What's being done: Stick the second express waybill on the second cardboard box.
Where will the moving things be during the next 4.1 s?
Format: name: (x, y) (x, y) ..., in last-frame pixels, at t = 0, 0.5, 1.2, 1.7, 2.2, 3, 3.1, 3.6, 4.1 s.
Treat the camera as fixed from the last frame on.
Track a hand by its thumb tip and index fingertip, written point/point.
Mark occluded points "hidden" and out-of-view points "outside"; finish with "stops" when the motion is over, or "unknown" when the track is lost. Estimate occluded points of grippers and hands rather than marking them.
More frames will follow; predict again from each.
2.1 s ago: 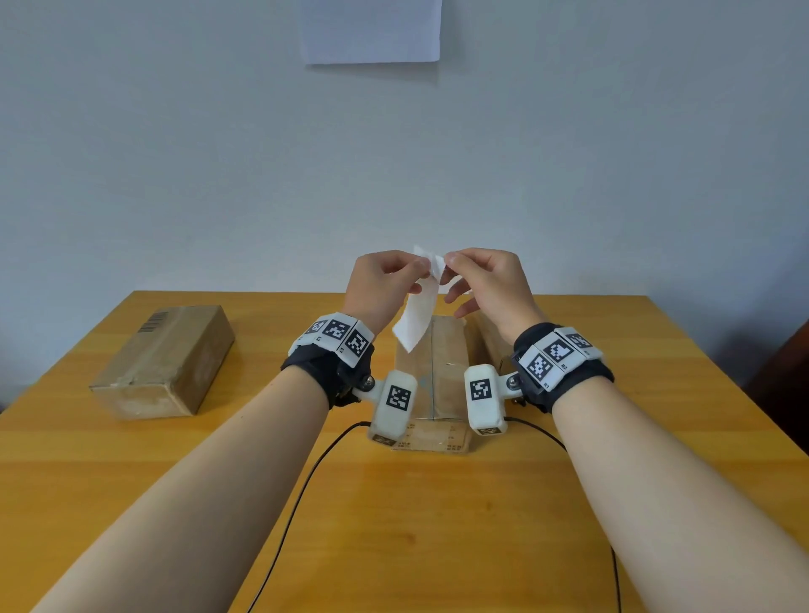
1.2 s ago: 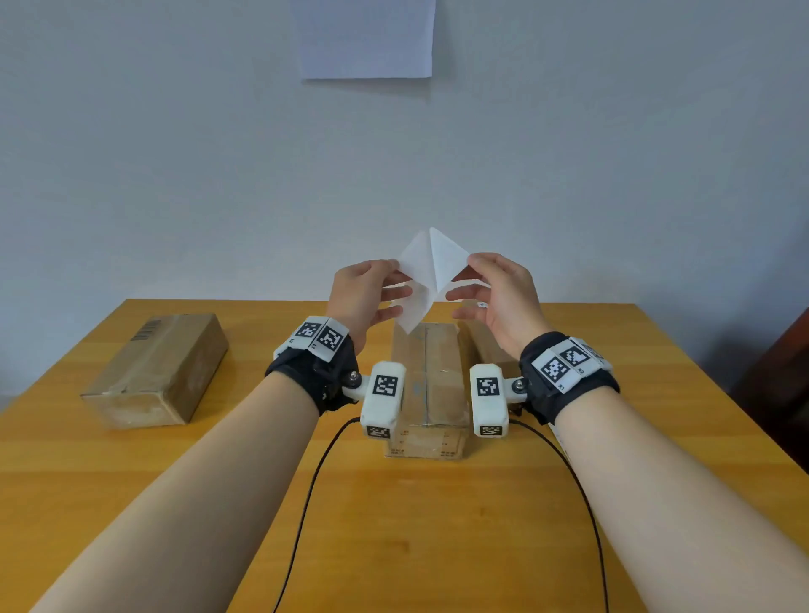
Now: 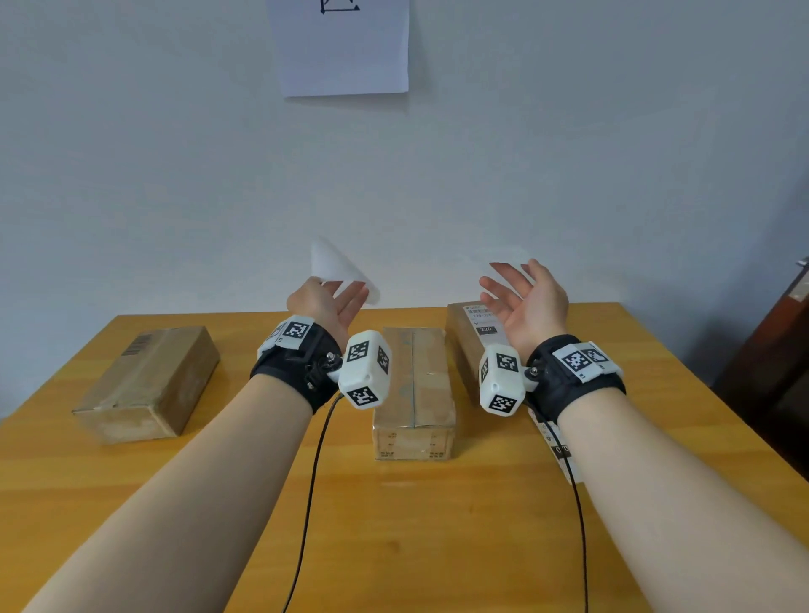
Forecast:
white express waybill marked 070: (503, 258) (545, 245) (449, 286) (399, 290) (405, 313) (411, 355) (412, 360) (412, 368) (414, 369)
translucent white backing paper: (339, 268) (503, 339) hidden hidden hidden hidden hidden hidden hidden
left hand: (327, 288)/(336, 283) (494, 315)/(507, 326) (445, 273)/(443, 266) (384, 285)/(386, 276) (384, 309)/(384, 298) (392, 348)/(383, 341) (393, 352)/(383, 348) (396, 363)/(380, 366) (399, 364)/(381, 363)
right hand: (527, 264)/(515, 267) (571, 251)/(554, 254) (478, 261)/(465, 268) (433, 276)/(437, 286) (435, 290)/(428, 318) (429, 352)/(445, 366) (428, 356)/(447, 370) (428, 364)/(443, 374) (428, 365)/(442, 374)

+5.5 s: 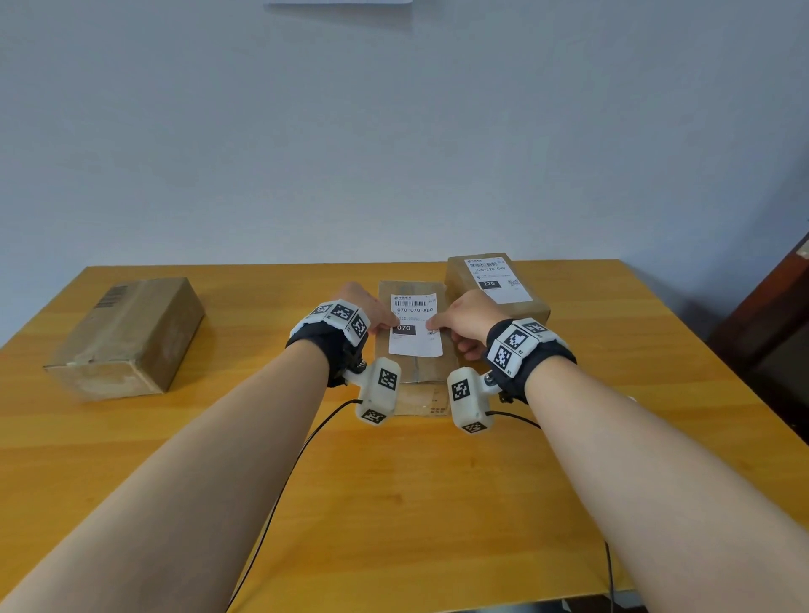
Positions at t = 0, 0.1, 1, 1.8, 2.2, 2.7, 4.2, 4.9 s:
white express waybill marked 070: (415, 325) (415, 325) (397, 335) (386, 342) (389, 342) (386, 335) (385, 343) (390, 343)
taped cardboard box with printed sides: (416, 350) (416, 350) (392, 361) (381, 363) (383, 364) (381, 358) (382, 360) (386, 362)
left hand: (401, 319)/(384, 319) (401, 318)/(383, 318) (393, 347)/(372, 324) (388, 370)/(370, 335) (382, 364)/(370, 335) (360, 350)/(345, 331) (373, 367)/(343, 316) (371, 365)/(342, 311)
right hand: (427, 324)/(442, 331) (428, 324)/(442, 331) (413, 304)/(432, 328) (373, 305)/(421, 284) (379, 308)/(431, 283) (397, 308)/(446, 287) (386, 252)/(376, 265) (416, 258)/(404, 263)

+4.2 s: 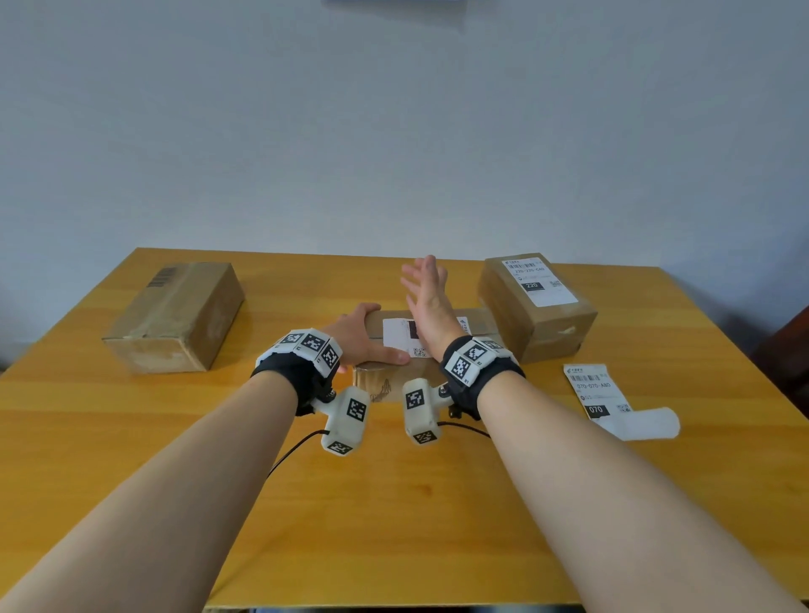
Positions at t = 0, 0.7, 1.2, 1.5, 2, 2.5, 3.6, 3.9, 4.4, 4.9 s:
white express waybill marked 070: (420, 336) (425, 337) (423, 332) (418, 337) (415, 337) (423, 336) (420, 332) (425, 313) (428, 317) (426, 323)
taped cardboard box with printed sides: (417, 353) (421, 355) (415, 349) (407, 351) (406, 351) (414, 353) (412, 345) (421, 309) (421, 315) (420, 317)
left hand: (406, 360)/(377, 308) (404, 358)/(377, 303) (389, 342)/(360, 297) (394, 342)/(366, 297) (390, 343)/(366, 296) (387, 338)/(366, 302) (386, 338)/(358, 320) (385, 305)/(348, 264) (404, 302)/(372, 252) (391, 302)/(369, 243)
right hand: (431, 246)/(414, 259) (460, 253)/(442, 259) (446, 253)/(434, 277) (415, 279)/(420, 296) (423, 287)/(429, 302) (449, 283)/(456, 296) (406, 289)/(444, 299) (451, 252)/(447, 278) (448, 268)/(474, 261) (471, 262)/(498, 262)

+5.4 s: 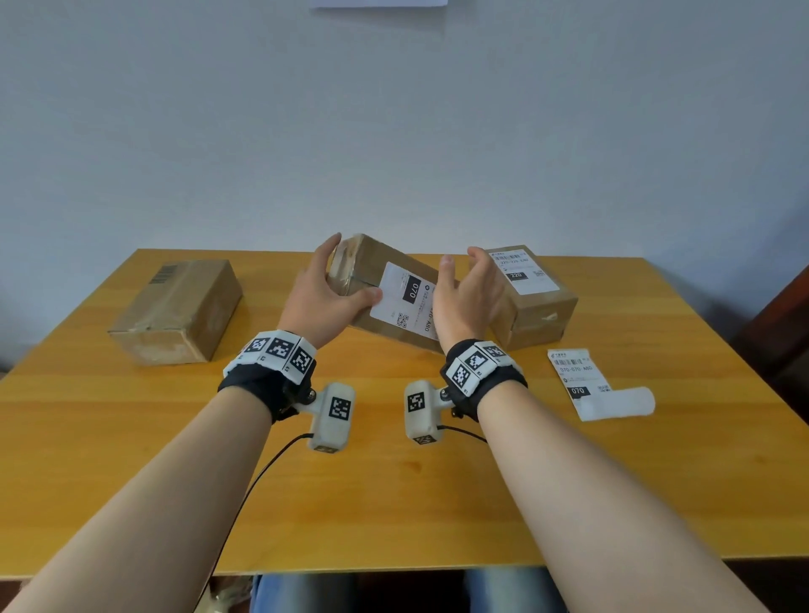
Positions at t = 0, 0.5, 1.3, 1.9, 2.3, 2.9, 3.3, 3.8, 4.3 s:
white express waybill marked 070: (408, 300) (408, 313) (415, 277) (434, 296) (440, 300) (412, 293) (414, 281) (426, 284) (401, 283)
taped cardboard box with printed sides: (403, 294) (403, 312) (405, 273) (422, 271) (425, 276) (403, 278) (396, 274) (404, 275) (385, 276)
left hand: (382, 289)/(340, 233) (372, 316)/(336, 266) (380, 315)/(327, 283) (396, 340)/(355, 279) (399, 344)/(364, 286) (396, 348)/(355, 306) (406, 342)/(354, 302) (420, 347)/(363, 305) (403, 335)/(353, 299)
right hand: (447, 258)/(467, 250) (449, 270)/(477, 263) (436, 260)/(446, 285) (487, 267)/(454, 279) (498, 284)/(471, 281) (489, 271)/(456, 279) (464, 256)/(433, 277) (477, 259)/(437, 277) (466, 254)/(439, 278)

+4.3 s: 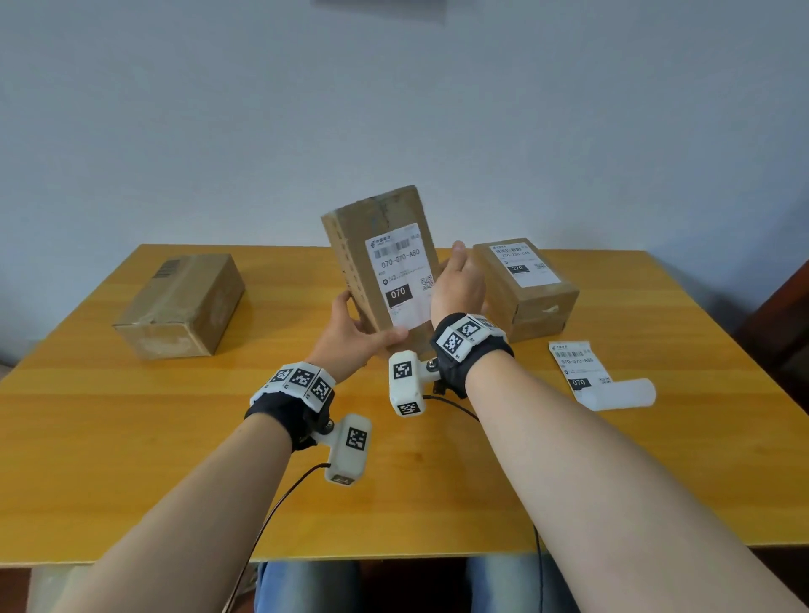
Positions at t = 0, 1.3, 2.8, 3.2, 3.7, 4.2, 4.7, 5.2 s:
white express waybill marked 070: (402, 276) (410, 284) (407, 270) (409, 248) (426, 254) (437, 253) (437, 251) (417, 257)
taped cardboard box with printed sides: (386, 269) (389, 274) (394, 266) (400, 248) (418, 253) (426, 249) (421, 248) (407, 255)
left hand: (404, 327)/(355, 292) (394, 306)/(356, 280) (370, 288)/(319, 273) (365, 235)/(339, 241) (384, 248)/(358, 237) (410, 249)/(375, 238) (400, 249)/(365, 235) (377, 259)/(350, 235)
right hand: (467, 246)/(440, 270) (481, 255)/(458, 269) (460, 244)/(448, 273) (444, 206)/(465, 221) (453, 218)/(485, 223) (472, 213)/(489, 216) (479, 210)/(482, 219) (480, 221)/(472, 229)

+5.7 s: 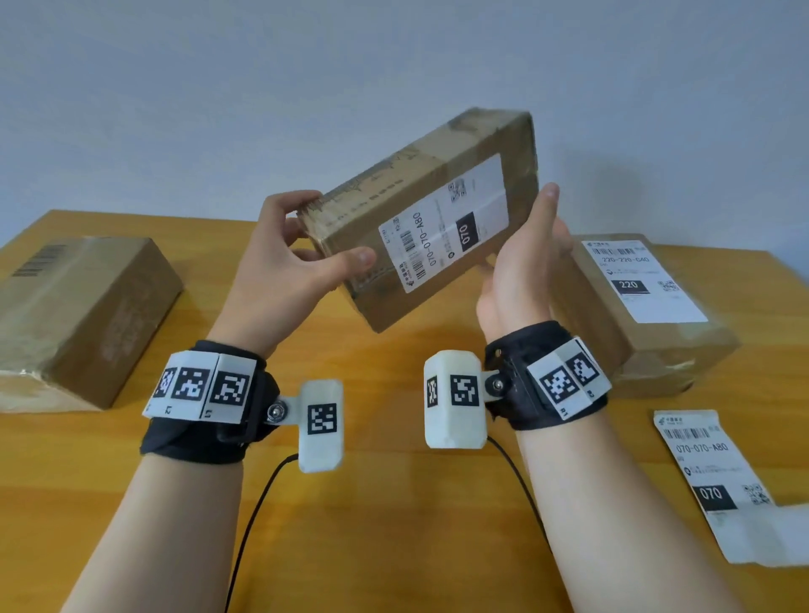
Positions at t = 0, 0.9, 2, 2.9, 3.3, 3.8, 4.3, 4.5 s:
white express waybill marked 070: (446, 222) (532, 239) (449, 170) (429, 190) (399, 194) (388, 227) (447, 252) (448, 252)
taped cardboard box with printed sides: (423, 217) (504, 202) (422, 170) (413, 200) (403, 197) (388, 225) (422, 245) (422, 243)
left hand: (374, 254)/(322, 196) (451, 315)/(387, 219) (374, 236)/(317, 205) (344, 212)/(321, 218) (363, 239)/(335, 223) (370, 222)/(319, 217) (439, 278)/(373, 245) (437, 281)/(374, 242)
right hand: (549, 193)/(542, 213) (587, 204)/(526, 205) (531, 182)/(475, 195) (403, 245)/(403, 223) (401, 260)/(434, 192) (397, 211)/(408, 201) (475, 172)/(464, 216) (469, 172)/(469, 217)

